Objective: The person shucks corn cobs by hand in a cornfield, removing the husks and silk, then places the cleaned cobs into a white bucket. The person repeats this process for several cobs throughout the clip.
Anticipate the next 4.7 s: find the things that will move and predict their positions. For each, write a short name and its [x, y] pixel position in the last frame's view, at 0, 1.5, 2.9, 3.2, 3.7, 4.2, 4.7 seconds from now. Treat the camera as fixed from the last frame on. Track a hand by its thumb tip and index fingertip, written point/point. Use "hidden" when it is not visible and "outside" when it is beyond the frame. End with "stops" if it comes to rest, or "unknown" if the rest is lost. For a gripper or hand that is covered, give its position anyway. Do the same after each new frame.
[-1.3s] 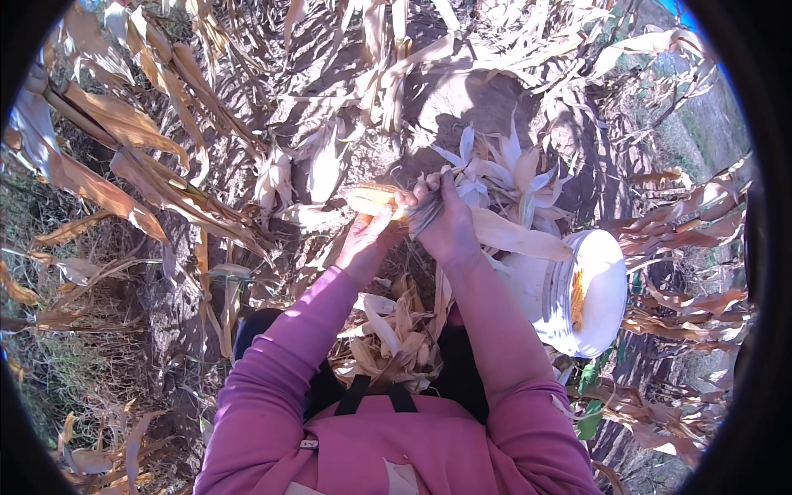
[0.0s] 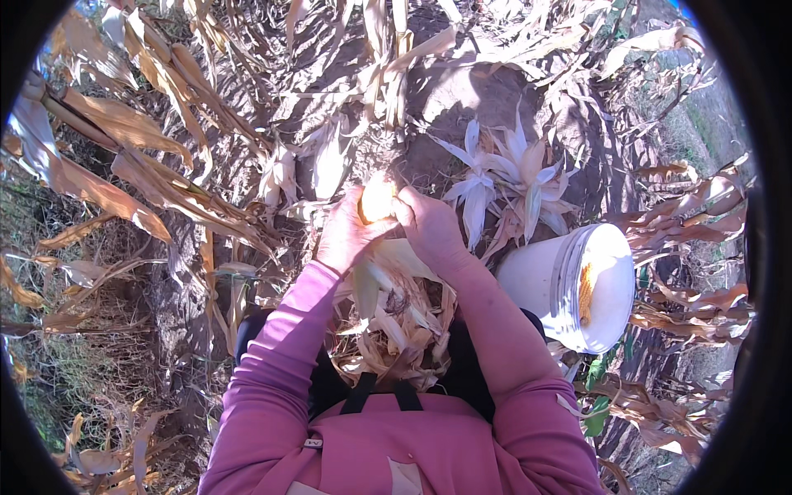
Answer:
yellow corn cob: [377, 200] [377, 213] hidden hidden hidden hidden [370, 229]
pale green-white corn husk: [386, 262] [346, 250] hidden hidden hidden hidden [367, 279]
right hand: [392, 210]/[403, 206] [403, 208]/[408, 210] [386, 234]/[397, 214] [391, 223]/[401, 218] [392, 224]/[400, 219] [395, 224]/[404, 226] [391, 227]/[398, 227]

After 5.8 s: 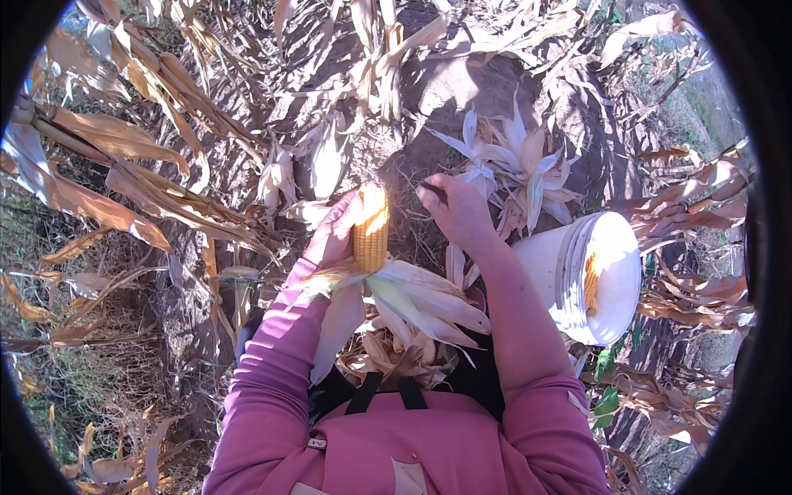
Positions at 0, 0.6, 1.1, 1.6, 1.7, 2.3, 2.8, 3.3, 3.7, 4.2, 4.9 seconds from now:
yellow corn cob: [370, 229] [377, 231] [363, 217] [351, 201] [355, 204] [292, 190] [313, 196] [374, 187] [363, 202] [367, 218] [632, 236]
pale green-white corn husk: [374, 285] [371, 281] [366, 267] [373, 275] [374, 277] [372, 259] [393, 324] stops
left hand: [357, 201]/[371, 191] [376, 212]/[382, 200] [343, 195]/[355, 180] [321, 185]/[339, 168] [324, 189]/[342, 169] [274, 179]/[283, 168] [277, 185]/[296, 173] [328, 186]/[354, 176] [333, 185]/[349, 175] [367, 203]/[366, 188] [367, 210]/[370, 202]
right hand: [426, 195]/[434, 194] [417, 191]/[424, 193] [388, 221]/[392, 196] [354, 251]/[351, 231] [355, 253]/[355, 237] [380, 245]/[393, 230] [370, 239]/[371, 225] [400, 198]/[380, 208] [395, 202]/[369, 218] [375, 220]/[375, 203] [629, 219]/[646, 220]

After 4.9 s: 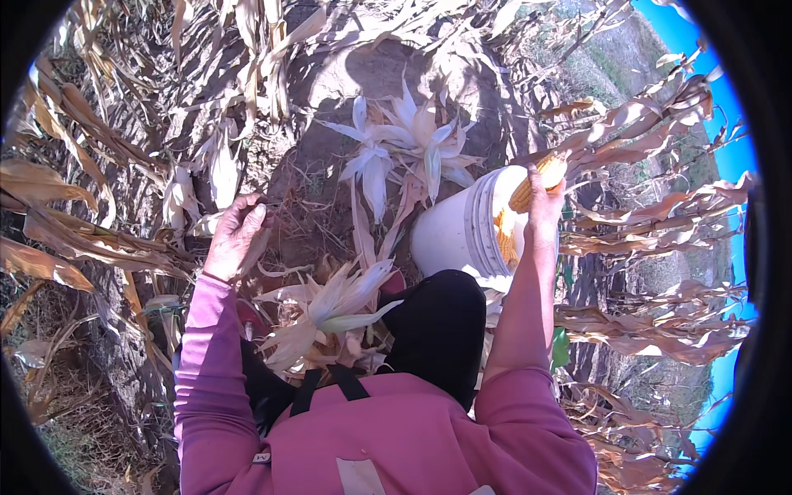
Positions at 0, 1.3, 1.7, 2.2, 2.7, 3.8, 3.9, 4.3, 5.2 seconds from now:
yellow corn cob: [537, 182] [507, 235] [507, 235] hidden hidden hidden hidden hidden hidden
left hand: [263, 208]/[266, 200] [266, 215]/[268, 205] [249, 206]/[250, 198] [131, 206]/[140, 197] [302, 267]/[294, 248] [241, 268]/[233, 251] [214, 271]/[213, 259] [174, 260]/[179, 253] [317, 349]/[314, 321]
right hand: [532, 168]/[551, 167] [446, 211]/[443, 209] [303, 291]/[311, 283] [326, 303]/[334, 294] [327, 300]/[333, 291] [347, 276]/[340, 246] [343, 293]/[330, 256] [335, 296]/[322, 263] [357, 333]/[348, 329]

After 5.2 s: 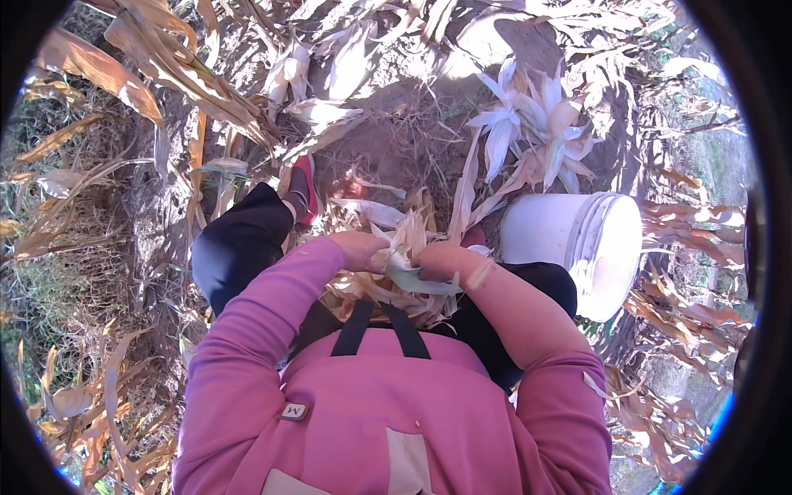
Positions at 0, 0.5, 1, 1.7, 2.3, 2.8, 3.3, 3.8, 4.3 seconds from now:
pale green-white corn husk: [406, 257] [381, 235] [411, 138] [354, 151] [336, 163] [353, 160] [146, 150] [118, 261] [192, 318]
left hand: [381, 275]/[388, 246] [403, 263]/[408, 239] [369, 145]/[358, 135] [337, 126]/[330, 115] [313, 120]/[326, 127] [365, 142]/[363, 136] [130, 127]/[129, 114] [129, 263]/[123, 251] [204, 321]/[196, 300]
right hand: [426, 277]/[416, 269] [411, 254]/[415, 246] [436, 165]/[441, 163] [409, 193]/[409, 189] [398, 216]/[395, 207] [407, 207]/[409, 200] [414, 179]/[415, 165] [417, 206]/[419, 191] [411, 215]/[414, 197]

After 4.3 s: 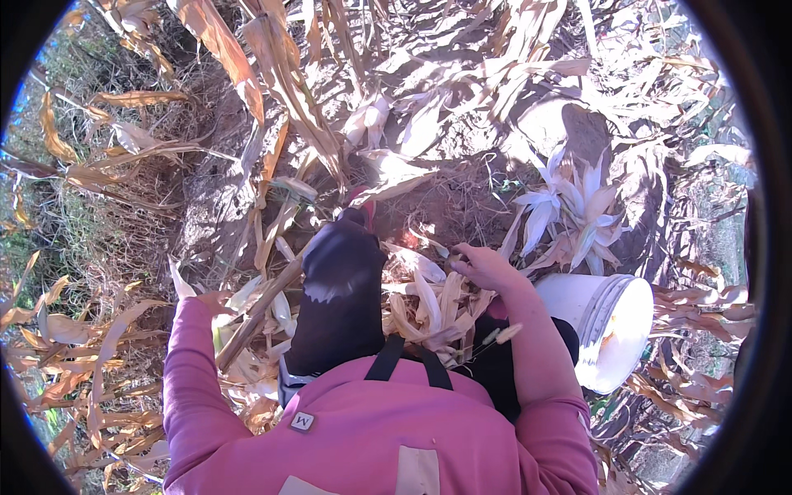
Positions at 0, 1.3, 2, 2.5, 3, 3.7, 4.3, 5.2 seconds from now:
left hand: [233, 315]/[230, 295] [321, 235]/[305, 227] [315, 233]/[302, 223] [315, 232]/[302, 222] [316, 233]/[303, 223] [317, 233]/[302, 223] [368, 251]/[366, 225] [394, 284]/[410, 257]
right hand: [453, 266]/[458, 253] [427, 297]/[427, 280] [428, 303]/[427, 285] [428, 307]/[426, 284] [428, 307]/[427, 284] [427, 306]/[429, 285] [432, 299]/[432, 278] [419, 162]/[429, 159]

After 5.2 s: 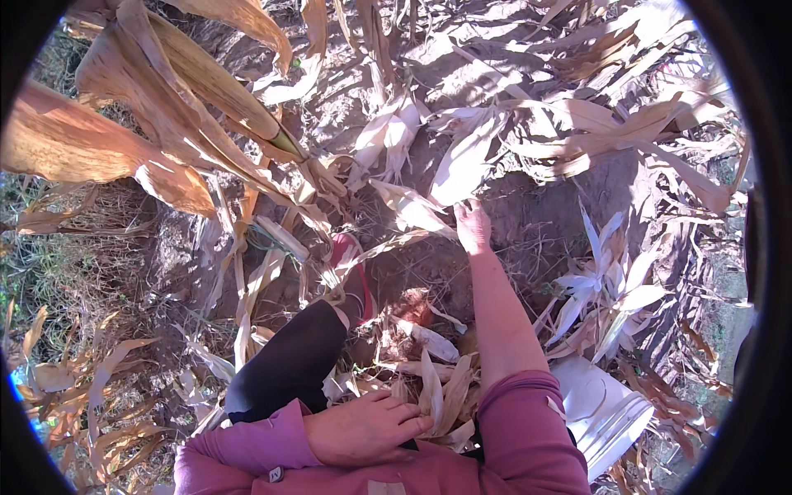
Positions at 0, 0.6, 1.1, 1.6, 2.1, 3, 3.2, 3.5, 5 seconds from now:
corn ear in dry pale husk: [465, 163] [473, 165] [559, 267] [454, 447] [484, 393] [525, 352] [537, 351] [552, 405] [549, 398]
left hand: [405, 452]/[430, 416] [405, 449]/[426, 411] [447, 367]/[435, 353] [434, 336]/[491, 345] [479, 330]/[475, 283] [485, 332]/[494, 304] [490, 340]/[497, 317] [507, 373]/[514, 348] [540, 334]/[546, 329]
right hand: [454, 205]/[467, 200] [460, 198]/[460, 194] [595, 232]/[586, 232] [477, 417]/[461, 415] [424, 451]/[432, 435] [584, 337]/[583, 304] [600, 336]/[603, 303] [555, 350]/[562, 320] [535, 357]/[569, 324]

